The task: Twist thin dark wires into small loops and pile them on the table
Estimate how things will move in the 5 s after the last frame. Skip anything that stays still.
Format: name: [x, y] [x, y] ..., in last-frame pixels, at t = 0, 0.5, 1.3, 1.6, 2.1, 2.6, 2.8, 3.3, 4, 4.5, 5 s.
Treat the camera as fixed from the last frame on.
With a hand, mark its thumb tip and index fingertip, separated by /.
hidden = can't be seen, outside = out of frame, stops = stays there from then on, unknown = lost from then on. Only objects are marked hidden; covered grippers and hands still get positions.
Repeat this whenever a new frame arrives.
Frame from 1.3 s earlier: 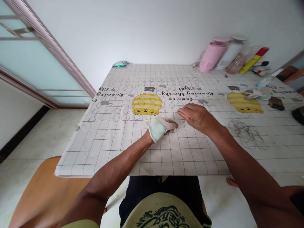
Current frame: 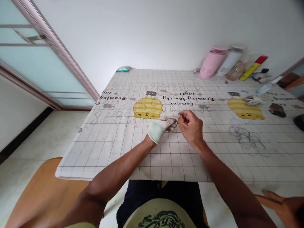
left hand: [175, 120]/[177, 122] [174, 122]/[174, 124] [173, 123]/[176, 121] [172, 125]/[176, 124] [170, 125]/[175, 128] [172, 122]/[176, 121] [171, 124]/[176, 126] [170, 123]/[176, 123] [169, 124]/[174, 124] [168, 126]/[172, 129] [168, 117]/[168, 126]
right hand: [180, 116]/[179, 115] [180, 120]/[179, 122] [180, 123]/[179, 125] [177, 126]/[178, 129] [176, 126]/[176, 129] [178, 122]/[176, 121] [177, 124]/[174, 124] [177, 124]/[174, 122] [176, 124]/[173, 123] [175, 125]/[173, 126] [178, 122]/[175, 122]

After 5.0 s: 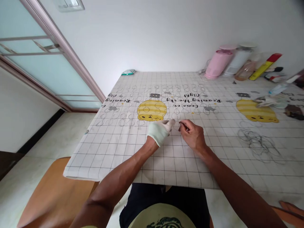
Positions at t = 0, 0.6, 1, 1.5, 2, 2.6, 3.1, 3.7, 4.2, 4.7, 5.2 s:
thin dark wire: [177, 125] [178, 124] [177, 123] [180, 118] [179, 119] hidden hidden hidden hidden hidden hidden
thin dark wire: hidden hidden hidden hidden hidden hidden [252, 127] [259, 118] [208, 119] [184, 122] [180, 120]
left hand: [172, 120]/[172, 129] [203, 163]/[192, 168] [200, 160]/[188, 165] [187, 150]/[183, 159] unknown
right hand: [182, 125]/[179, 125] [183, 124]/[181, 126] [181, 123]/[181, 124] [183, 122]/[182, 124] [183, 123]/[183, 124] [260, 124]/[267, 122] [254, 120]/[262, 120] [260, 114]/[260, 115] [215, 113]/[216, 115] [190, 117]/[191, 117] [187, 117]/[182, 116]

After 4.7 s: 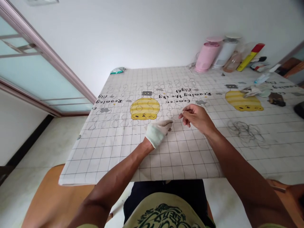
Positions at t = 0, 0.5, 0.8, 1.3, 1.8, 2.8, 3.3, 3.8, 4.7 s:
thin dark wire: [177, 118] [172, 117] [173, 119] [170, 121] [168, 122] [169, 121] [173, 117] [178, 122] [178, 121]
left hand: [170, 123]/[173, 122] [167, 123]/[170, 126] [168, 126]/[172, 128] [168, 122]/[171, 121] [166, 123]/[167, 128] [165, 122]/[169, 119] [167, 118]/[167, 115] [177, 131]/[175, 136] [176, 129]/[174, 128]
right hand: [181, 114]/[183, 113] [179, 114]/[174, 113] [180, 115]/[174, 115] [175, 121]/[169, 119] [171, 124]/[168, 121] [174, 120]/[170, 119] [180, 114]/[177, 113] [184, 113]/[182, 113] [183, 115]/[181, 114]

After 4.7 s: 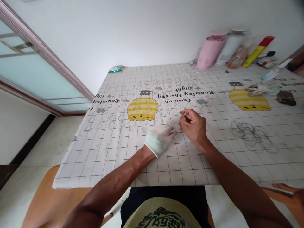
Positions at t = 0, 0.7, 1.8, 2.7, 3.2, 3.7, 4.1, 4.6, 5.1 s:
thin dark wire: [177, 122] [173, 121] [174, 121] [172, 125] [170, 123] [171, 122] [170, 123] [170, 124] [171, 126]
left hand: [174, 131]/[172, 130] [166, 126]/[168, 125] [167, 128]/[169, 130] [167, 130]/[169, 136] [166, 126]/[169, 129] [169, 128]/[172, 130] [168, 123]/[170, 121] [167, 124]/[170, 122] [169, 128]/[172, 127]
right hand: [181, 117]/[180, 115] [177, 119]/[177, 113] [180, 117]/[178, 113] [179, 122]/[172, 122] [176, 120]/[174, 123] [176, 118]/[174, 122] [173, 123]/[173, 126] [173, 123]/[174, 130] [172, 123]/[179, 132]

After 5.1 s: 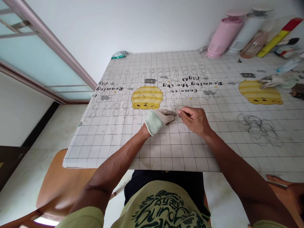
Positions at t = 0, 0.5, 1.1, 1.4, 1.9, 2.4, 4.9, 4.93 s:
thin dark wire: [177, 115] [173, 114] [174, 114] [173, 115] [172, 112] [163, 102] hidden hidden
left hand: [173, 117]/[177, 115] [171, 113]/[174, 112] [169, 114]/[175, 113] [170, 115]/[175, 119] [165, 109]/[170, 106] [157, 100]/[161, 98] [167, 110]/[167, 108] [167, 110]/[167, 108]
right hand: [178, 111]/[184, 120] [177, 114]/[175, 117] [174, 113]/[183, 124] [174, 114]/[183, 124] [178, 118]/[177, 122] [191, 115]/[194, 121] [283, 140]/[282, 141] [285, 140]/[284, 141]

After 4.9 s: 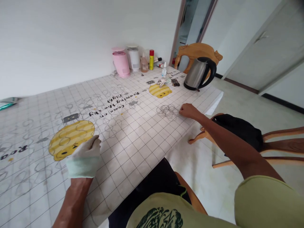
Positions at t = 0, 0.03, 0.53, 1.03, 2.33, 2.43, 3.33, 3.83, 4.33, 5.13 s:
thin dark wire: [177, 112] [177, 112] [181, 102] hidden [103, 138] [103, 139] [103, 139] [102, 141] stops
left hand: [97, 140]/[100, 137] [97, 140]/[100, 137] [100, 140]/[102, 138] [105, 142]/[107, 139] [108, 147]/[115, 141] [110, 149]/[117, 143] [96, 140]/[102, 137] stops
right hand: [181, 112]/[181, 113] [181, 112]/[181, 112] [184, 97]/[183, 98] unknown

